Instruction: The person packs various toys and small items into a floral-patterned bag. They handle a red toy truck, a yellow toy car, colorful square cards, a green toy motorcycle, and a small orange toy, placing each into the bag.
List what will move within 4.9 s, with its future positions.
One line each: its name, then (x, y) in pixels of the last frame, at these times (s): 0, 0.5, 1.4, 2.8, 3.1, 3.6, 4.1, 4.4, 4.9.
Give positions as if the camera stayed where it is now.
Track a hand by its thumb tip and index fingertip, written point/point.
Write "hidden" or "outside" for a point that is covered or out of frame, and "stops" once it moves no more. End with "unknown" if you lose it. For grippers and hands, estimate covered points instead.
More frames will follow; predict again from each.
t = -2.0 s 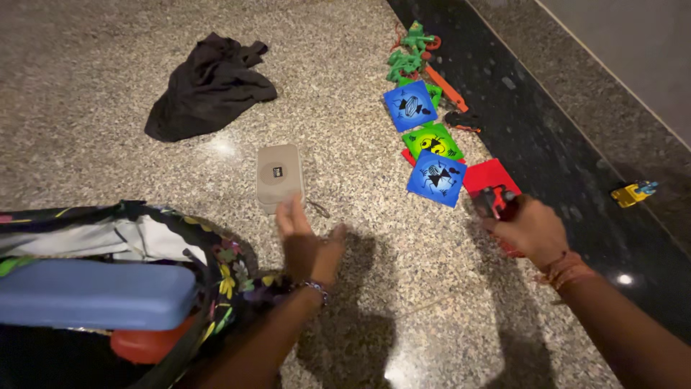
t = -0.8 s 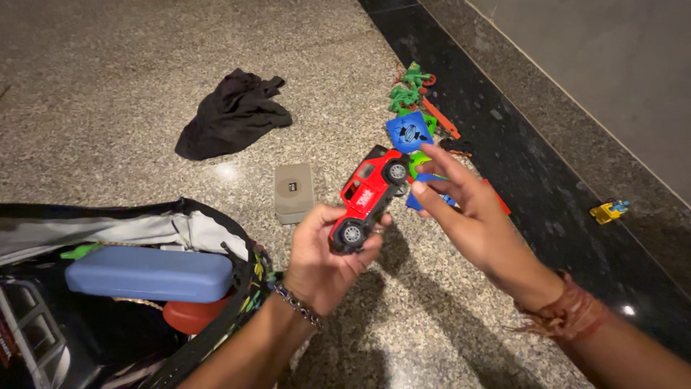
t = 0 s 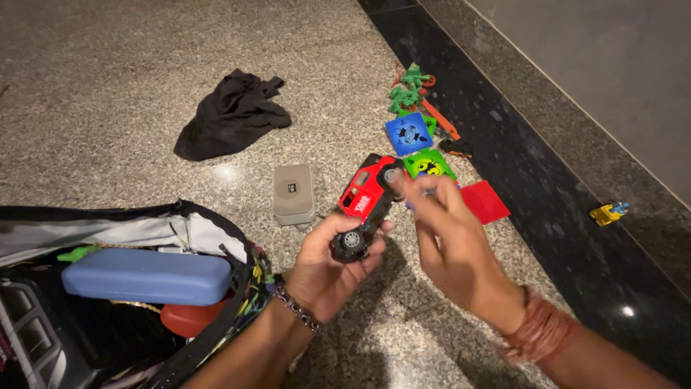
red toy truck with black roof: (368, 205) (371, 211) (390, 223) (452, 256) (374, 234) (355, 223) (359, 239) (404, 238) (514, 252)
left hand: (353, 217)/(375, 208) (350, 222)/(381, 214) (376, 240)/(386, 234) (351, 253)/(353, 259) (334, 249)/(340, 258) (328, 244)/(333, 251) (318, 242)/(328, 250) (319, 244)/(326, 249) (326, 247)/(331, 256)
right hand: (425, 227)/(397, 181) (474, 180)/(464, 126) (433, 196)/(429, 174) (466, 274)/(459, 242) (387, 248)/(388, 232) (368, 238)/(366, 212) (370, 253)/(366, 228) (411, 254)/(410, 225) (521, 273)/(521, 241)

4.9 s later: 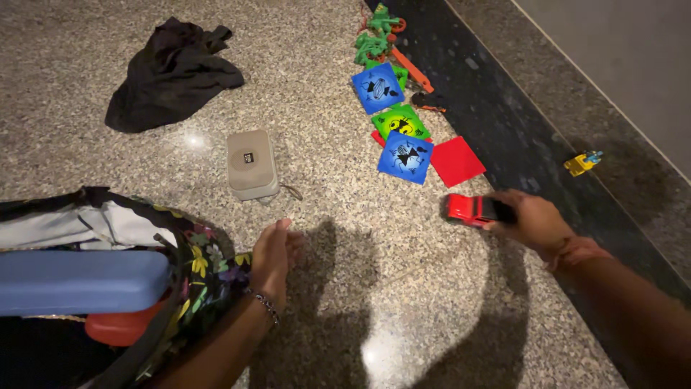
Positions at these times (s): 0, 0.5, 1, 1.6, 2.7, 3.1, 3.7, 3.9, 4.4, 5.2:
red toy truck with black roof: (479, 211) (492, 216) (426, 197) (303, 156) (350, 206) (375, 236) (376, 244) (377, 243) (375, 239) (367, 239)
left hand: (286, 221)/(292, 230) (286, 222)/(294, 229) (281, 220)/(289, 227) (282, 238)/(288, 237) (305, 220)/(290, 208) (327, 221)/(324, 197) (329, 223)/(345, 224) (330, 229)/(343, 222) (343, 253)/(345, 218) (353, 256)/(341, 212)
right hand: (486, 231)/(487, 199) (498, 234)/(502, 206) (439, 226)/(446, 176) (323, 175)/(320, 143) (372, 209)/(372, 215) (404, 226)/(395, 246) (415, 214)/(404, 240) (415, 213)/(401, 238) (411, 210)/(384, 234) (398, 261)/(382, 218)

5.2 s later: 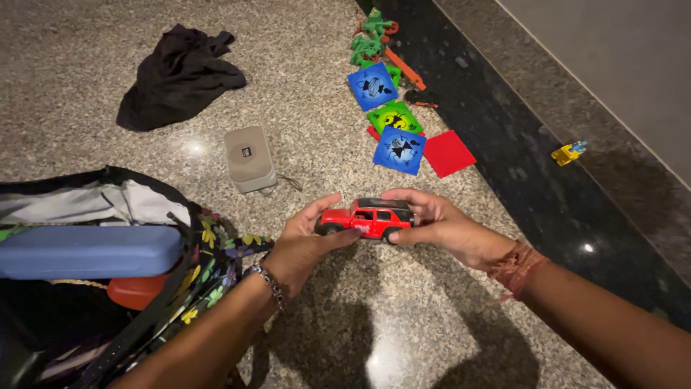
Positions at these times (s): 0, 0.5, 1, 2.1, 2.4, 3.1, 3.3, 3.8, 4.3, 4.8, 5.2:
red toy truck with black roof: (366, 220) (364, 221) (359, 211) (354, 194) (355, 187) (350, 183) (350, 182) (350, 188) (371, 180) (349, 189) (342, 207)
left hand: (353, 236)/(342, 196) (354, 229)/(344, 204) (347, 216)/(340, 207) (346, 201)/(329, 169) (339, 196)/(320, 161) (327, 185)/(288, 173) (331, 187)/(317, 188) (332, 193)/(330, 200) (316, 185)/(321, 184) (301, 177)/(314, 175) (298, 190)/(305, 181)
right hand: (395, 239)/(380, 200) (391, 238)/(377, 197) (379, 237)/(375, 190) (363, 225)/(372, 174) (360, 216)/(373, 167) (360, 213)/(376, 163) (361, 212)/(376, 161) (360, 218)/(368, 169) (378, 206)/(392, 159) (358, 219)/(366, 170) (371, 232)/(355, 187)

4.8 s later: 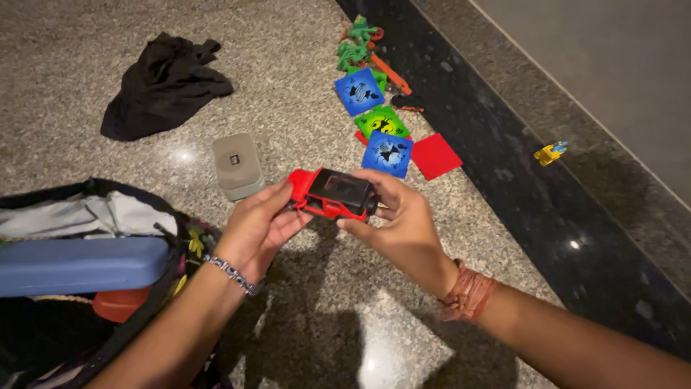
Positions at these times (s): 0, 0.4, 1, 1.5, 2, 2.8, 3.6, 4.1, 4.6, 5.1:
red toy truck with black roof: (333, 196) (327, 214) (337, 227) (327, 219) (330, 216) (338, 212) (368, 221) (364, 212) (375, 193) (337, 181)
left hand: (285, 185)/(299, 182) (283, 198)/(290, 188) (310, 222)/(325, 215) (299, 213)/(314, 207) (299, 213)/(314, 208) (322, 230)/(323, 199) (356, 266)/(363, 221) (360, 256)/(348, 227) (365, 260)/(336, 191) (328, 211)/(331, 198)
right hand: (342, 226)/(349, 177) (356, 238)/(339, 193) (364, 234)/(344, 204) (338, 273)/(332, 177) (332, 251)/(346, 165) (355, 201)/(345, 188) (375, 191)/(353, 205) (370, 186)/(359, 168) (383, 169)/(378, 149) (368, 183)/(368, 152)

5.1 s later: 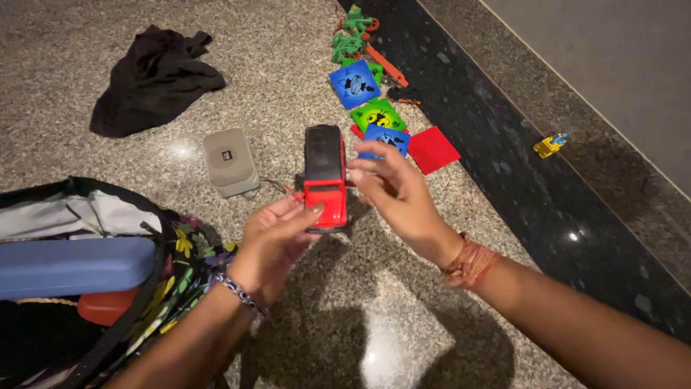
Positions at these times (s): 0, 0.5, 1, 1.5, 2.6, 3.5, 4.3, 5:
red toy truck with black roof: (325, 178) (312, 174) (309, 179) (284, 172) (305, 183) (314, 200) (292, 203) (307, 198)
left hand: (316, 209)/(320, 196) (295, 197)/(302, 191) (291, 202)/(298, 199) (277, 199)/(280, 187) (273, 194)/(298, 202) (274, 207)/(273, 186) (247, 196)/(253, 190) (261, 198)/(261, 181)
right hand: (356, 180)/(357, 148) (337, 209)/(332, 168) (335, 213)/(350, 182) (322, 217)/(334, 176) (310, 197)/(312, 195) (344, 210)/(332, 182) (303, 229)/(304, 198) (309, 217)/(318, 194)

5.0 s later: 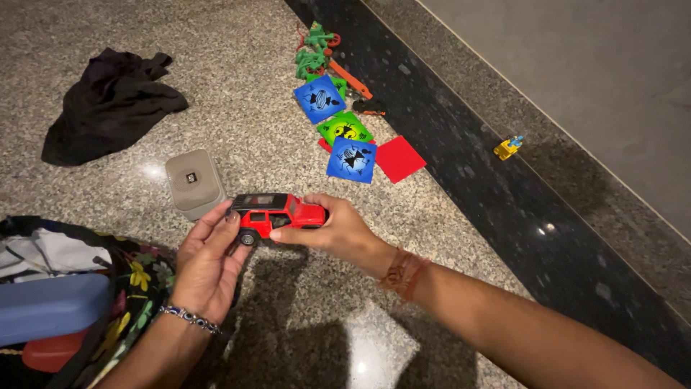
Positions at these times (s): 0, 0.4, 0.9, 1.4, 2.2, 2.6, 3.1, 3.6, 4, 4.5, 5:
red toy truck with black roof: (278, 217) (277, 216) (257, 240) (257, 247) (255, 240) (259, 227) (278, 220) (281, 225) (278, 217) (282, 235) (278, 231)
left hand: (231, 220)/(230, 203) (228, 218)/(229, 201) (220, 215)/(225, 210) (218, 227)/(221, 217) (213, 219)/(220, 218) (214, 215)/(238, 218) (220, 208)/(241, 224) (224, 210)/(244, 220) (218, 210)/(237, 211) (220, 224)/(239, 206) (211, 215)/(238, 203)
right hand: (279, 237)/(289, 212) (279, 240)/(292, 200) (272, 270)/(274, 201) (283, 274)/(271, 215) (277, 267)/(285, 198) (282, 228)/(279, 207) (316, 194)/(321, 230) (320, 201)/(316, 241) (320, 203)/(301, 223) (314, 227)/(299, 214) (310, 220)/(302, 192)

